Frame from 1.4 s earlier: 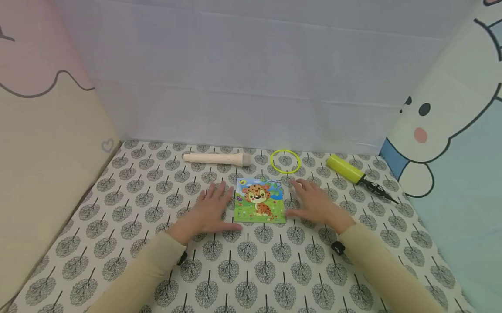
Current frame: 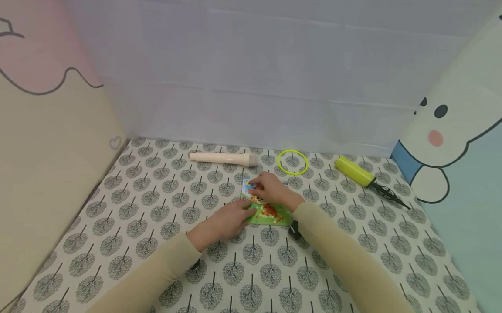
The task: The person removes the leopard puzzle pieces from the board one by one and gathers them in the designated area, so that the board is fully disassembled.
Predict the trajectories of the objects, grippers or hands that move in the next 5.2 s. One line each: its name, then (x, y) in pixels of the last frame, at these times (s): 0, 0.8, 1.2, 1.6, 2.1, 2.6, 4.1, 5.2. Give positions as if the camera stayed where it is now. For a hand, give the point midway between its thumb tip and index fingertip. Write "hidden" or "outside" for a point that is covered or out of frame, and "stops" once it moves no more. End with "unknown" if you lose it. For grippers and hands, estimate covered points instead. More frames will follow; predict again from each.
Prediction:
puzzle piece with bee and leopard ear: (249, 189) (249, 189) (250, 188) (253, 187) (265, 186) (291, 192) (296, 190) hidden
right hand: (247, 188) (248, 185) (248, 184) (248, 181) (259, 178) (287, 183) (289, 181) (258, 186)

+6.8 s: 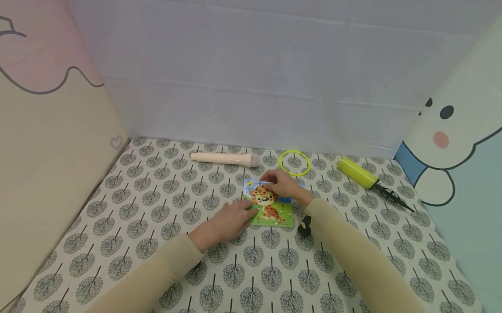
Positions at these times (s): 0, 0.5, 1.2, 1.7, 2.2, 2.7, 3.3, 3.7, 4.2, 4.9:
left hand: (254, 217) (260, 216) (260, 216) (259, 216) (259, 216) (260, 216) (260, 216) (260, 216) (261, 216) (265, 215)

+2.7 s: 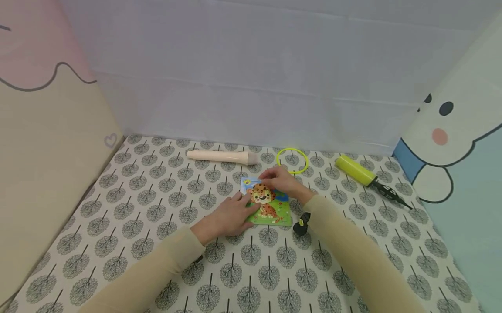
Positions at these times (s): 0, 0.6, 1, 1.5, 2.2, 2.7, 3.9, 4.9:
puzzle piece with leopard forehead: (265, 189) (266, 189) (266, 189) (266, 189) (267, 187) (266, 185) (311, 188) (311, 189)
right hand: (258, 180) (259, 182) (259, 182) (260, 184) (261, 182) (262, 177) (308, 181) (309, 184)

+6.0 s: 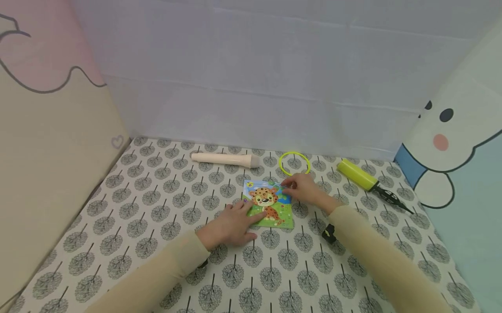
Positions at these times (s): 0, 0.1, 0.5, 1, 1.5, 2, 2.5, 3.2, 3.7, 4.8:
puzzle piece with blue sky and trees: (283, 194) (283, 194) (283, 194) (283, 194) (283, 193) (283, 193) (282, 190) (300, 191) (326, 195) (333, 196)
right hand: (280, 189) (277, 189) (273, 187) (272, 187) (271, 184) (271, 183) (273, 182) (295, 182) (319, 186) (325, 188)

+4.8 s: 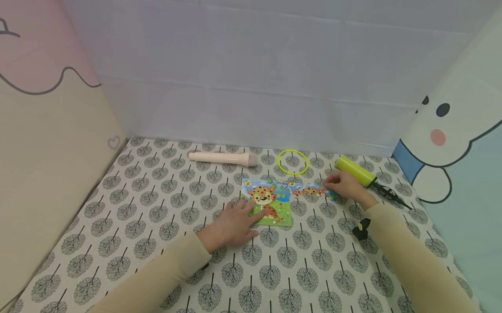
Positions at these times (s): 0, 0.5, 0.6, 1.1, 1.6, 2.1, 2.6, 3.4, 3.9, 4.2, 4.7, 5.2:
puzzle piece with leopard cheek and grass: hidden (252, 202) (252, 202) (252, 202) (252, 202) (252, 202) (252, 202) (253, 201) (253, 200) (252, 200) (253, 197) (261, 195)
left hand: (263, 221) (263, 223) (263, 223) (266, 227) (266, 230) stops
right hand: (324, 185) (315, 183) (311, 181) (286, 182) (265, 185) (252, 192) (248, 195) (248, 194) (248, 194) (248, 194) (248, 194) (253, 188)

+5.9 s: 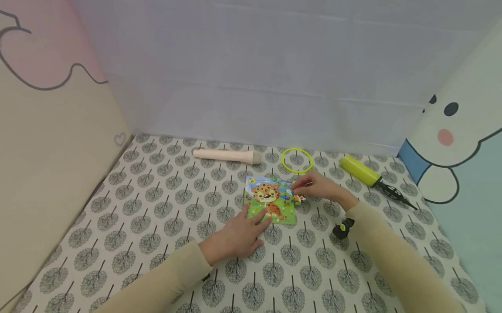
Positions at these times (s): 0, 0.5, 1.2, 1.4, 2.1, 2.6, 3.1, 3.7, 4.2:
right hand: (291, 190) (299, 194) (299, 197) (300, 197) (278, 191) (269, 193) stops

